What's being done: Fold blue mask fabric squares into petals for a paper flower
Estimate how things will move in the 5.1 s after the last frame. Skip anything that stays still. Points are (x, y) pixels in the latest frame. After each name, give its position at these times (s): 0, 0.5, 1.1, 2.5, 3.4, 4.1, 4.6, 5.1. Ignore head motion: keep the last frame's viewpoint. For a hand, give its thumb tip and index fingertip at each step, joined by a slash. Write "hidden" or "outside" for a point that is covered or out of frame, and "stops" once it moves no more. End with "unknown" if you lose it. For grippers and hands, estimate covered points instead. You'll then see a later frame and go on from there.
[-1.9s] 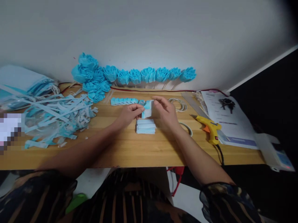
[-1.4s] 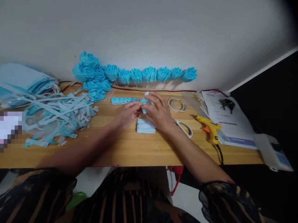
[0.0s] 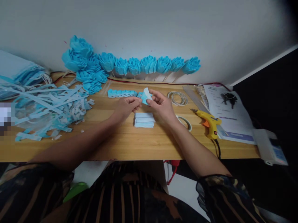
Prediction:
right hand: (146, 101)/(146, 91) (144, 101)/(144, 95) (144, 101)/(146, 101) (144, 102)/(146, 104) (144, 104)/(145, 106) (145, 101)/(149, 106) (147, 99)/(151, 103) (148, 97)/(148, 97)

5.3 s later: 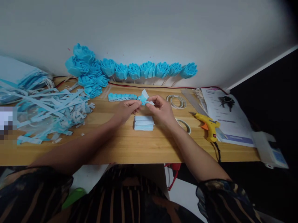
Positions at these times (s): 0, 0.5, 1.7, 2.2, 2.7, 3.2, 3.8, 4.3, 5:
right hand: (146, 104)/(147, 102) (147, 104)/(147, 105) (144, 106)/(143, 100) (145, 105)/(148, 107) (145, 104)/(148, 106) (144, 105)/(148, 108) (147, 107)/(141, 101) (144, 106)/(144, 106) (145, 105)/(145, 99)

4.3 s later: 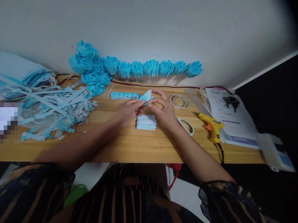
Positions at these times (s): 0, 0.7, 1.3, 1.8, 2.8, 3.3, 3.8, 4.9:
blue mask fabric square: (147, 98) (147, 98) (146, 99) (147, 101) stops
right hand: (147, 104)/(147, 105) (147, 104)/(148, 98) (147, 105)/(147, 102) (146, 103)/(152, 107) (151, 103)/(146, 102) (151, 104)/(143, 102) (152, 104)/(143, 102) (152, 98)/(151, 102)

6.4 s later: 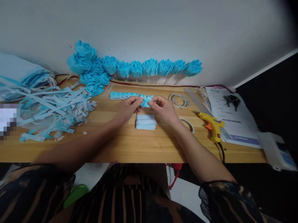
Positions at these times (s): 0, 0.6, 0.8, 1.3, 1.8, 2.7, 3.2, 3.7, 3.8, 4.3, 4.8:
blue mask fabric square: (146, 102) (146, 103) (145, 105) (143, 108) (145, 109) (145, 109) (148, 112) (140, 106) (139, 102) (147, 111) (151, 121)
thin white tape roll: (177, 100) (177, 100) (177, 100) (177, 100) (177, 100) (183, 93) (154, 107) (155, 104) (153, 100) (157, 95) (156, 98)
left hand: (144, 98)/(142, 105) (146, 103)/(143, 107) (146, 105)/(143, 107) (147, 110)/(144, 112) (146, 109)/(142, 112) (146, 109)/(143, 112) (150, 113)/(145, 114) (141, 106)/(133, 106) (140, 104)/(131, 104) (149, 111)/(144, 113) (153, 118)/(154, 122)
right hand: (147, 102)/(151, 105) (146, 102)/(150, 106) (149, 99)/(149, 106) (144, 103)/(149, 109) (199, 72)/(187, 83) (184, 99)/(182, 101) (159, 107)/(156, 110) (169, 110)/(159, 104) (167, 109)/(158, 101) (168, 96)/(161, 86) (170, 105)/(165, 95)

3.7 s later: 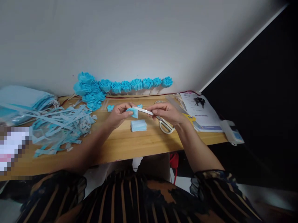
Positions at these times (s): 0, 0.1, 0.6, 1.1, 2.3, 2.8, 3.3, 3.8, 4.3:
blue mask fabric square: (133, 113) (132, 111) (138, 115) (142, 122) (144, 121) (142, 120) (137, 115) (134, 113) (136, 117)
thin white tape roll: (142, 110) (141, 108) (143, 104) (142, 107) (143, 108) (143, 109) (138, 104) (137, 103) (138, 109)
white-handled scissors: (163, 123) (163, 123) (163, 123) (163, 123) (163, 123) (163, 123) (160, 119) (156, 129) (163, 120)
left hand: (134, 113)/(128, 114) (133, 112)/(127, 113) (139, 116)/(136, 117) (143, 120)/(144, 123) (144, 120)/(144, 122) (140, 120)/(139, 123) (136, 115)/(135, 119) (134, 114)/(132, 116) (136, 118)/(134, 120)
right hand: (150, 113)/(145, 110) (149, 112)/(144, 108) (149, 105)/(144, 99) (152, 110)/(148, 104) (157, 111)/(154, 114) (162, 111)/(158, 111) (164, 124)/(162, 120) (159, 133)/(154, 121) (159, 132)/(159, 118)

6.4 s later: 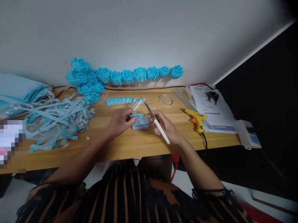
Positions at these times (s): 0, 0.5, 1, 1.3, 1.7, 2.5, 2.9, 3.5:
blue mask fabric square: (136, 116) (141, 125) (141, 126) (141, 126) (139, 124) (138, 122) (138, 122) (137, 118)
thin white tape roll: (137, 106) (141, 112) (141, 113) (141, 112) (143, 112) (140, 108) stops
white-handled scissors: (155, 120) (160, 109) (158, 111) (159, 109) (165, 105) (157, 113) (156, 114) (158, 117)
left hand: (136, 117)/(136, 120) (140, 123)/(140, 126) (139, 125)/(141, 127) (139, 125)/(140, 127) (139, 124)/(139, 127) (139, 122)/(138, 125) (139, 122)/(138, 125) (137, 119)/(135, 122)
right hand: (150, 127)/(150, 114) (149, 113)/(155, 103) (152, 114)/(152, 105) (154, 112)/(154, 104) (155, 110)/(159, 100) (153, 119)/(153, 111) (152, 119)/(151, 113) (151, 126)/(147, 116)

